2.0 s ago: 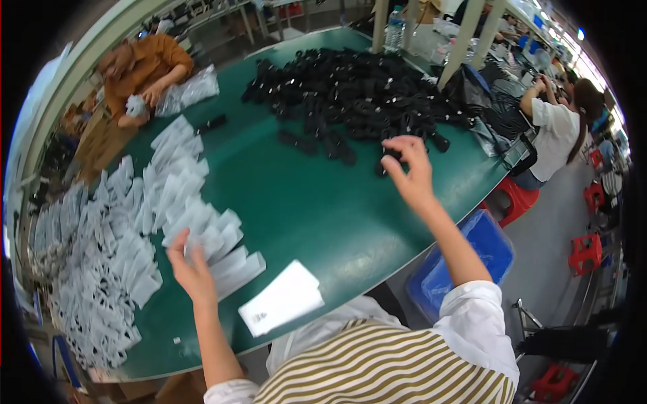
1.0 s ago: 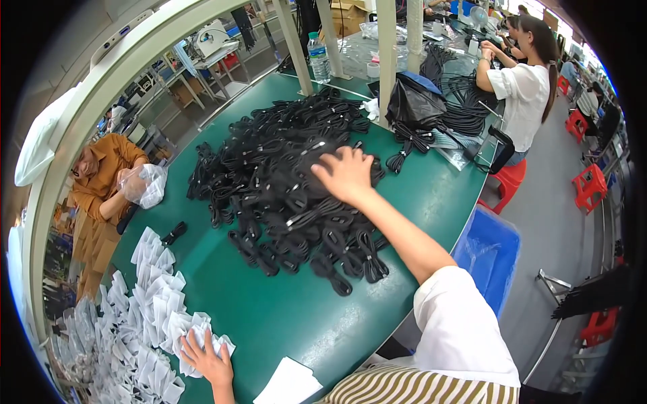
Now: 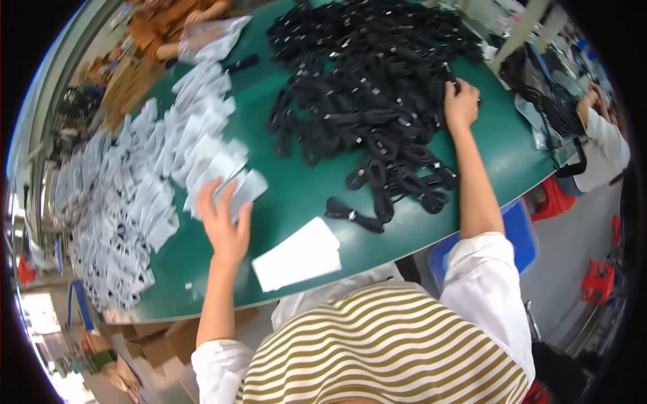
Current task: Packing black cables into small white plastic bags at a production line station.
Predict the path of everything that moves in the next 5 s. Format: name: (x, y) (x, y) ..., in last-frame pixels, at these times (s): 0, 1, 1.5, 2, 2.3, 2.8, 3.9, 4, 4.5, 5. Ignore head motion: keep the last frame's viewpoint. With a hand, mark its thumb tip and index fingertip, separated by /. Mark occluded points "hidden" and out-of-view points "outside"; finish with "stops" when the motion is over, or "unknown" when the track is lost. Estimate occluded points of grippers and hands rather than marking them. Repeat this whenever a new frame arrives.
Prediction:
heap of coiled black cables: (369, 91) (319, 142) stops
pile of filled white bags: (210, 141) (186, 210) stops
coiled black cable: (354, 215) (356, 242) (359, 248) (361, 231) (358, 228) (372, 239) hidden hidden hidden hidden
coiled black cable: (381, 194) (381, 194) (381, 194) (381, 194) (381, 194) (381, 194) (368, 186) (367, 185) (388, 188) (373, 222)
small white plastic bag: (297, 256) (289, 256) (288, 258) (288, 257) (286, 259) (285, 259) (238, 250) (217, 244) (225, 249) (225, 249)
left hand: (244, 204)/(236, 182) (322, 247)/(318, 247) (325, 251)/(321, 250) (320, 249)/(316, 248) (313, 248)/(310, 247) (318, 248)/(314, 247) (215, 221)/(220, 221) (204, 208)/(204, 208) (327, 250)/(323, 248) (317, 246)/(314, 246)
right hand: (446, 81)/(459, 78) (363, 251)/(347, 238) (361, 255)/(344, 252) (356, 245)/(346, 224) (366, 235)/(359, 223) (375, 253)/(374, 241) (315, 226)/(307, 205) (349, 206)/(345, 186) (362, 213)/(368, 191) (367, 233)/(366, 226)

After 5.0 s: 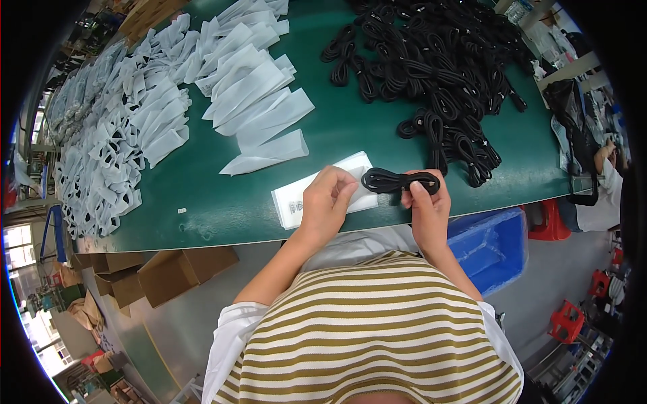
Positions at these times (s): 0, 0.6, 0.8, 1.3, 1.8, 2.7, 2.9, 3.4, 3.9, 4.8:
coiled black cable: (401, 182) (388, 199) (388, 197) (390, 200) (385, 200) hidden hidden hidden hidden hidden
coiled black cable: (436, 146) (436, 146) (436, 146) (436, 146) (436, 146) (438, 144) (431, 154) (406, 183) (388, 198) hidden
small white plastic bag: (319, 190) (312, 182) (308, 183) (313, 181) (341, 197) (231, 126) (248, 129) (248, 129) (248, 129) hidden
small white plastic bag: hidden hidden hidden hidden hidden (329, 188) (321, 190) (321, 189) (323, 187) (254, 107)
left hand: (353, 186)/(350, 185) (343, 179)/(341, 176) (344, 186)/(344, 184) (349, 190)/(348, 188) (356, 193)/(354, 191) (260, 92)/(254, 83) (351, 184)/(350, 177) (361, 189)/(358, 188) (358, 190)/(356, 186) (243, 100)/(235, 96)
right hand: (412, 184)/(411, 177) (395, 203)/(397, 185) (396, 204)/(402, 190) (400, 207)/(408, 201) (381, 201)/(387, 187) (441, 150)/(447, 133) (433, 169)/(435, 147) (411, 196)/(409, 174) (401, 202)/(396, 190) (474, 156)/(486, 145)

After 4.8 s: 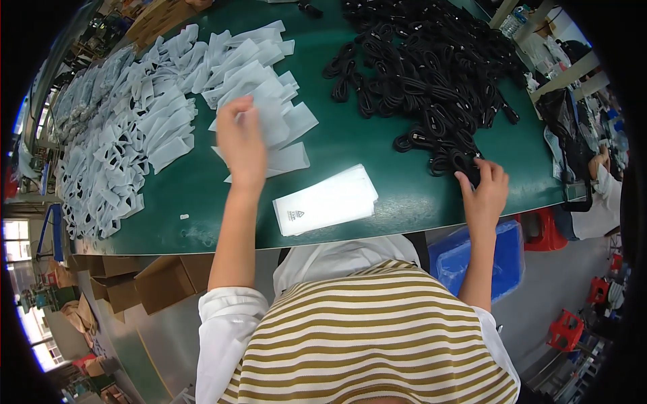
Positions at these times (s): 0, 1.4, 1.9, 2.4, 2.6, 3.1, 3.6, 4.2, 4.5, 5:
coiled black cable: (467, 170) (402, 197) (390, 206) (386, 209) hidden hidden hidden hidden hidden hidden
coiled black cable: (443, 164) (443, 164) (443, 164) (443, 164) (443, 164) (441, 166) (397, 192) (415, 189) (389, 199) (387, 195)
small white plastic bag: (261, 119) (256, 137) (256, 137) (256, 137) (256, 137) hidden hidden hidden hidden hidden
small white plastic bag: (325, 200) (321, 201) (321, 201) (334, 206) (348, 203) (262, 122) (280, 149) stops
left hand: (251, 112)/(243, 108) (354, 202)/(354, 200) (350, 202)/(351, 200) (358, 203)/(358, 200) (348, 192)/(345, 191) (247, 105)/(242, 104) (362, 202)/(358, 196) (354, 197)/(351, 194) (356, 197)/(353, 194) (361, 199)/(356, 196)
right hand: (467, 169)/(478, 158) (402, 206)/(404, 187) (400, 214)/(396, 195) (381, 210)/(380, 198) (373, 207)/(377, 188) (453, 174)/(457, 163) (403, 207)/(408, 194) (419, 198)/(423, 182) (397, 213)/(397, 196) (379, 204)/(381, 183)

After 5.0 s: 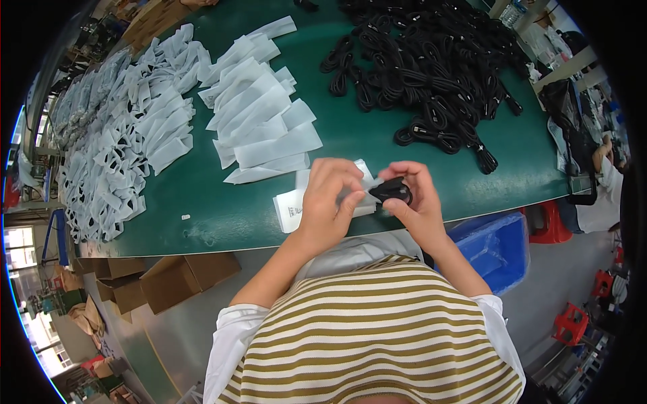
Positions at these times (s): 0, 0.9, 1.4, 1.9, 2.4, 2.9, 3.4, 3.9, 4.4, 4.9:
pile of filled white bags: (256, 108) (256, 108) (256, 108) (256, 108) (256, 108) (256, 108) (256, 108) (256, 108) (249, 101) (230, 56)
coiled black cable: (435, 136) (435, 136) (433, 141) (397, 188) (391, 202) (235, 120) hidden hidden hidden hidden
coiled black cable: hidden hidden hidden hidden hidden hidden (424, 153) (399, 157) (397, 158) (397, 165)
small white plastic bag: (334, 190) (372, 200) (275, 110) (270, 116) (270, 116) hidden hidden hidden hidden hidden
small white plastic bag: hidden hidden (330, 195) (322, 196) (328, 193) (251, 142) (226, 106) (194, 95) hidden hidden
left hand: (361, 194)/(356, 192) (345, 169)/(357, 177) (309, 135)/(300, 123) (356, 196)/(353, 193) (362, 202)/(360, 201) (211, 117)/(230, 103) (182, 83)/(190, 78) (174, 73)/(173, 76) (292, 167)/(291, 119) (259, 92)/(253, 60)
right hand: (380, 200)/(382, 178) (386, 168)/(384, 163) (439, 152)/(441, 140) (409, 199)/(403, 177) (390, 205)/(384, 190) (397, 139)/(405, 119) (420, 164)/(424, 147) (401, 165)/(406, 142) (402, 176)/(404, 147) (407, 180)/(406, 154)

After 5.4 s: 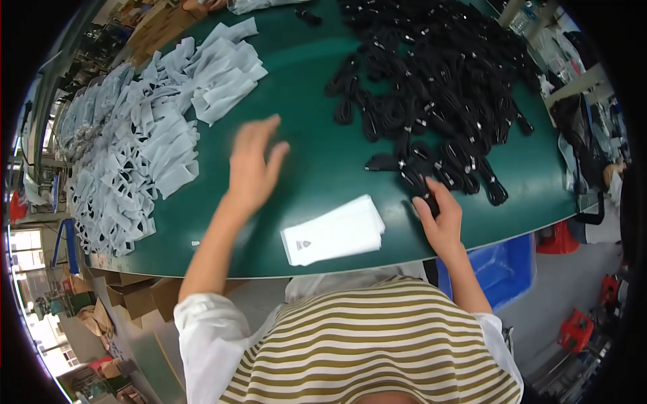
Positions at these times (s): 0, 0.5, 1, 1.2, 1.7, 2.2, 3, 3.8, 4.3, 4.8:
coiled black cable: (420, 188) (412, 220) (390, 245) (392, 253) (389, 258) hidden hidden hidden hidden hidden
coiled black cable: (396, 163) (396, 163) (396, 163) (396, 163) (396, 163) (396, 163) (402, 189) (403, 245) hidden hidden
coiled black cable: hidden (436, 175) (436, 175) (436, 175) (436, 175) (436, 175) (436, 175) (436, 175) (432, 200) (409, 217)
small white plastic bag: (333, 231) (328, 235) (327, 237) (331, 244) (354, 255) (343, 246) (267, 159) stops
small white plastic bag: hidden hidden hidden hidden hidden hidden (326, 231) (338, 226) (273, 188) (284, 174)
left hand: (282, 147)/(278, 122) (367, 234)/(364, 230) (364, 235)/(359, 234) (368, 249)/(366, 249) (364, 244)/(361, 242) (340, 216)/(345, 215) (372, 243)/(369, 231) (371, 245)/(370, 245) (249, 183)/(253, 181) (367, 235)/(367, 231)
right hand: (421, 197)/(424, 178) (411, 225)/(413, 201) (391, 251)/(388, 234) (393, 246)/(386, 243) (380, 258)/(377, 248) (358, 247)/(355, 235) (412, 201)/(418, 190) (402, 250)/(405, 233) (441, 204)/(444, 187) (422, 230)/(418, 214)

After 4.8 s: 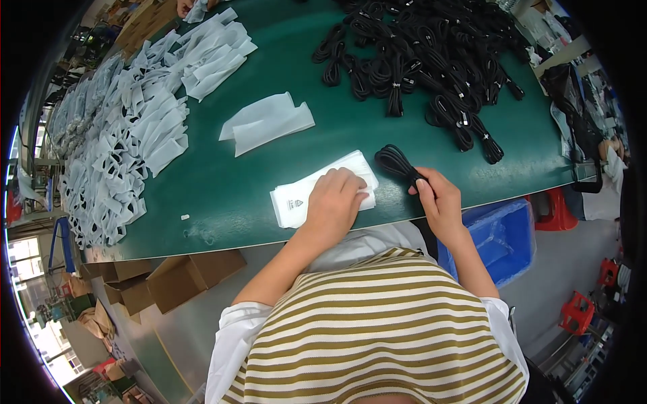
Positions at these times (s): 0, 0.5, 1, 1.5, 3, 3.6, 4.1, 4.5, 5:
coiled black cable: (403, 170) (394, 206) (332, 177) hidden hidden hidden hidden hidden hidden
coiled black cable: (395, 89) (395, 89) (395, 89) (403, 88) (384, 184) hidden hidden hidden hidden
coiled black cable: (456, 125) (456, 125) (456, 125) (456, 125) (456, 125) (456, 125) (453, 129) (422, 164) (394, 202)
small white plastic bag: (319, 190) (328, 188) (328, 187) (257, 149) stops
small white plastic bag: hidden hidden hidden (331, 188) (318, 185) (338, 189) (265, 112) (265, 123) (265, 123)
left hand: (361, 192)/(361, 186) (362, 195)/(360, 192) (318, 166)/(318, 168) (303, 134)/(294, 122) (355, 188)/(350, 185) (331, 160)/(335, 166) (250, 93)/(240, 92) (362, 194)/(361, 189) (360, 195)/(357, 191)
right hand: (417, 184)/(412, 168) (406, 207)/(399, 190) (360, 197)/(352, 174) (402, 100)/(407, 78) (382, 194)/(391, 164) (350, 190)/(349, 175) (457, 138)/(461, 125) (434, 179)/(430, 159) (410, 211)/(397, 191)

